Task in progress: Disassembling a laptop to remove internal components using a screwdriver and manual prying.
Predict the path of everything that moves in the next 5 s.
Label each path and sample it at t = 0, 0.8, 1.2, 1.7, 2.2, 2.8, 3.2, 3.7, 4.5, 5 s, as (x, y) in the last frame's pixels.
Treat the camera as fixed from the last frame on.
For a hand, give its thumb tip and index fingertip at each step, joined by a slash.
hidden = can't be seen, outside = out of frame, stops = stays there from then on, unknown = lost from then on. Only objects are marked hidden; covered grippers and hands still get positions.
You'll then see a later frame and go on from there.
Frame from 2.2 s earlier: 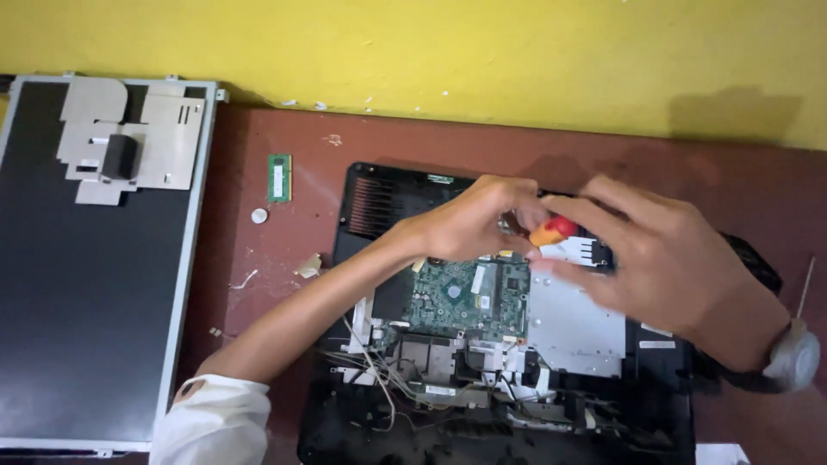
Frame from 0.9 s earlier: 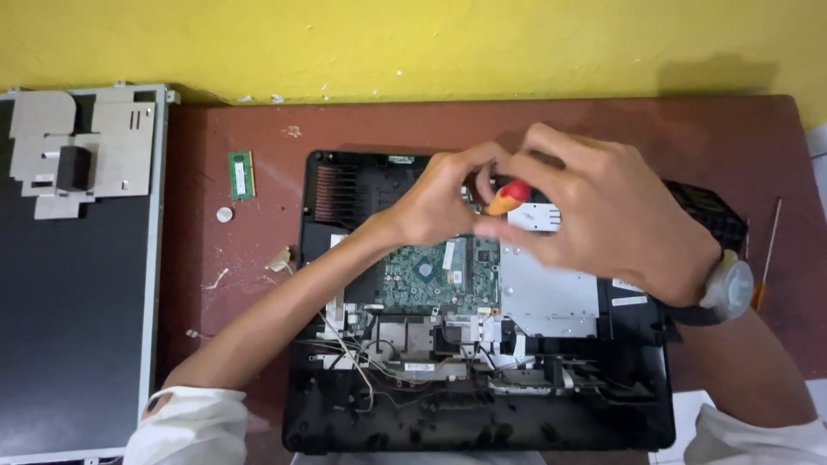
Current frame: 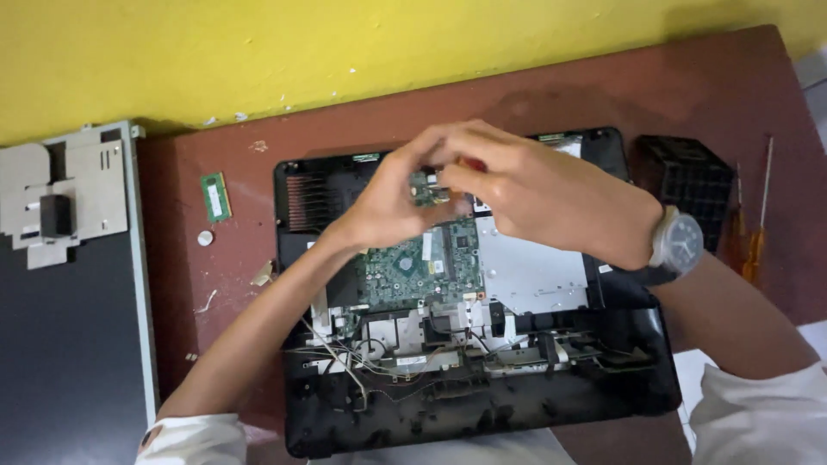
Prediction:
orange screwdriver with red cap: (468, 169) (453, 186) (478, 174) (522, 164) (490, 216) (464, 221) (306, 245) (285, 208) (490, 198) (393, 245)
small wireless card with white label: hidden (446, 207) (446, 207) (446, 207) (446, 207) (438, 207) (276, 227) (236, 242) (241, 232) (217, 242)
left hand: (466, 207)/(474, 130) (437, 207)/(453, 149) (448, 212)/(451, 206) (439, 204)/(432, 208) (437, 207)/(434, 203) (310, 266)/(302, 264) (188, 291)/(188, 282) (222, 246)/(236, 239) (228, 230)/(238, 221) (185, 236)/(180, 237)
right hand: (486, 197)/(461, 194) (469, 192)/(467, 181) (494, 176)/(484, 151) (496, 196)/(491, 169) (460, 219)/(461, 200) (436, 224)/(432, 205) (275, 250)/(273, 226) (285, 227)/(271, 196) (456, 202)/(444, 171) (340, 245)/(327, 217)

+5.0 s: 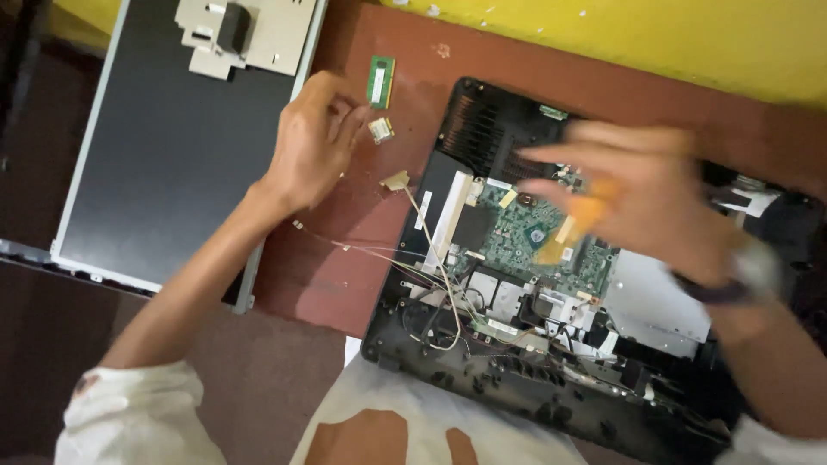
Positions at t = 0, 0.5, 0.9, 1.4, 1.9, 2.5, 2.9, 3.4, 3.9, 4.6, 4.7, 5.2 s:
orange screwdriver with red cap: (581, 214) (369, 130) (619, 206) (690, 220) (682, 240) (647, 238) (639, 246) (640, 246) (643, 249) (634, 237) (647, 236) (758, 234)
small wireless card with white label: (381, 129) (470, 151) (556, 173) (608, 190) (598, 197) stops
left hand: (356, 108)/(352, 107) (301, 188)/(295, 172) (520, 169)/(493, 178) (601, 180)/(583, 184) (583, 190)/(583, 191) (591, 187)/(588, 195) (591, 195)/(588, 193) (596, 217)/(589, 219) (584, 245)/(587, 232) (593, 226)/(577, 225) (597, 202)/(593, 198) (639, 191)/(657, 180)
right hand: (523, 189)/(523, 155) (379, 135)/(379, 123) (544, 199)/(551, 158) (644, 200)/(650, 189) (655, 214)/(655, 214) (624, 218)/(627, 196) (621, 225)/(621, 208) (622, 227)/(623, 205) (627, 226)/(618, 212) (624, 239)/(621, 199) (644, 248)/(648, 205) (775, 259)/(779, 228)

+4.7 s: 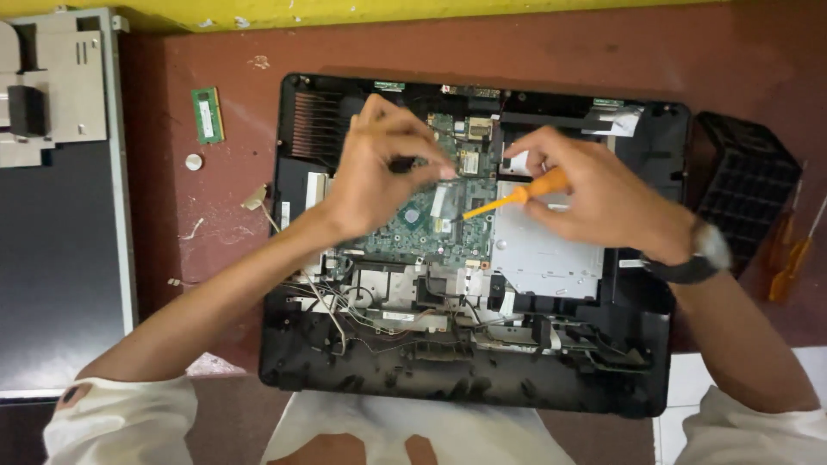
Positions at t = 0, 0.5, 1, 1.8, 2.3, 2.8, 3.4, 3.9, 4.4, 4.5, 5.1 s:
orange screwdriver with red cap: (522, 194) (576, 175) (576, 186) (634, 117) (507, 157) (497, 160) (489, 161) (483, 151) (489, 143) (484, 154) (485, 152)
left hand: (455, 173)/(449, 171) (452, 161)/(460, 146) (450, 158)/(464, 138) (430, 186)/(462, 113) (435, 184)/(448, 107) (420, 187)/(453, 114) (436, 192)/(460, 92) (507, 188)/(498, 51) (503, 175)/(500, 68) stops
right hand: (523, 206)/(514, 163) (597, 197)/(591, 165) (594, 208)/(595, 168) (674, 94)/(726, 36) (504, 165)/(530, 109) (493, 170)/(513, 111) (452, 153)/(553, 143) (486, 148)/(493, 142) (497, 162)/(512, 109) (527, 140)/(522, 129) (531, 148)/(500, 123)

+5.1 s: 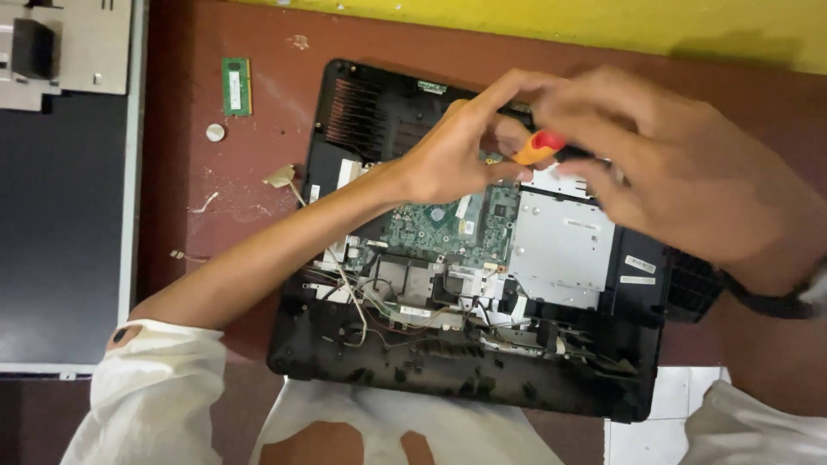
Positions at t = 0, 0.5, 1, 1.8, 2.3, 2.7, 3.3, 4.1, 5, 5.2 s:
orange screwdriver with red cap: (534, 151) (538, 154) (534, 160) (540, 152) (548, 150) (543, 153) (543, 153) (540, 141) (540, 189) (529, 201)
left hand: (538, 180)/(562, 81) (533, 177)/(554, 87) (472, 172)/(487, 162) (446, 159)/(467, 173) (464, 161)/(469, 173) (523, 210)/(569, 113) (535, 170)/(572, 79) (538, 174)/(565, 76) (501, 165)/(490, 169) (486, 173)/(488, 171)
right hand: (578, 153)/(553, 126) (603, 142)/(556, 151) (556, 148)/(556, 138) (561, 149)/(561, 132) (567, 154)/(564, 132) (505, 144)/(599, 156) (552, 156)/(559, 136) (522, 157)/(559, 143) (514, 178)/(507, 173) (503, 185)/(504, 183)

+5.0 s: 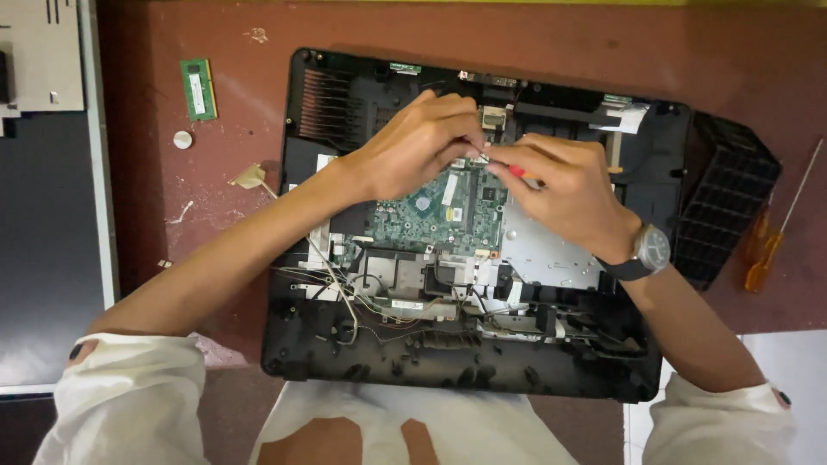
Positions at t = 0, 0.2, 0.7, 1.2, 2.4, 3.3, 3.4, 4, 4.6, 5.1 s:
orange screwdriver with red cap: (522, 173) (513, 186) (514, 183) (515, 181) (522, 188) (519, 184) (518, 179) (545, 162) (538, 172) (512, 162)
left hand: (481, 150)/(470, 156) (469, 159)/(470, 157) (487, 154)/(494, 44) (483, 160)/(495, 78) (477, 164)/(484, 84) (478, 151)/(501, 70) (470, 144)/(509, 57) (449, 110)/(458, 118) (449, 121)/(481, 127) (433, 122)/(484, 120)
right hand: (495, 163)/(486, 159) (485, 171)/(486, 168) (489, 166)/(492, 170) (489, 169)/(492, 172) (496, 174)/(491, 174) (493, 174)/(485, 171) (486, 181)/(486, 165) (507, 156)/(512, 157) (501, 167)/(506, 166) (480, 175)/(486, 146)

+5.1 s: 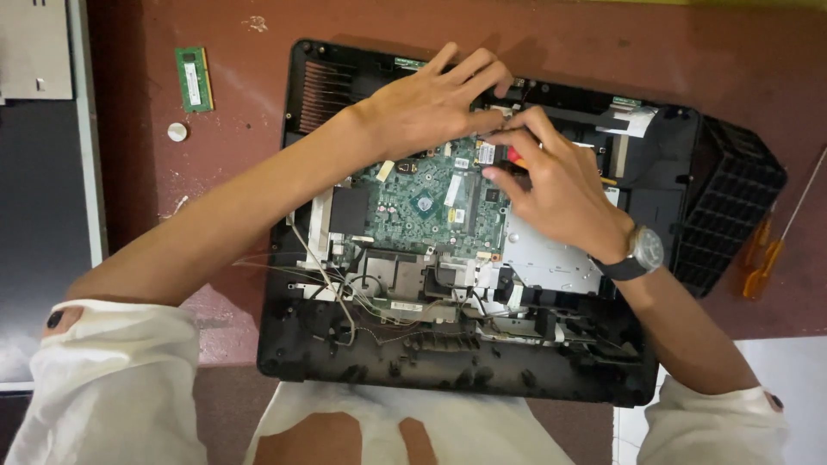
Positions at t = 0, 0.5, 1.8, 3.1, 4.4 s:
orange screwdriver with red cap: (519, 158) (521, 146) (520, 140) (529, 123) (513, 142)
left hand: (438, 113)/(491, 113) (453, 110)/(493, 110) (467, 110)/(486, 108) (466, 107)/(484, 99) (452, 99)/(477, 101)
right hand: (486, 169)/(493, 140) (486, 170)/(496, 142) (496, 141)/(507, 140) (517, 129)/(534, 98) (520, 135)/(513, 113)

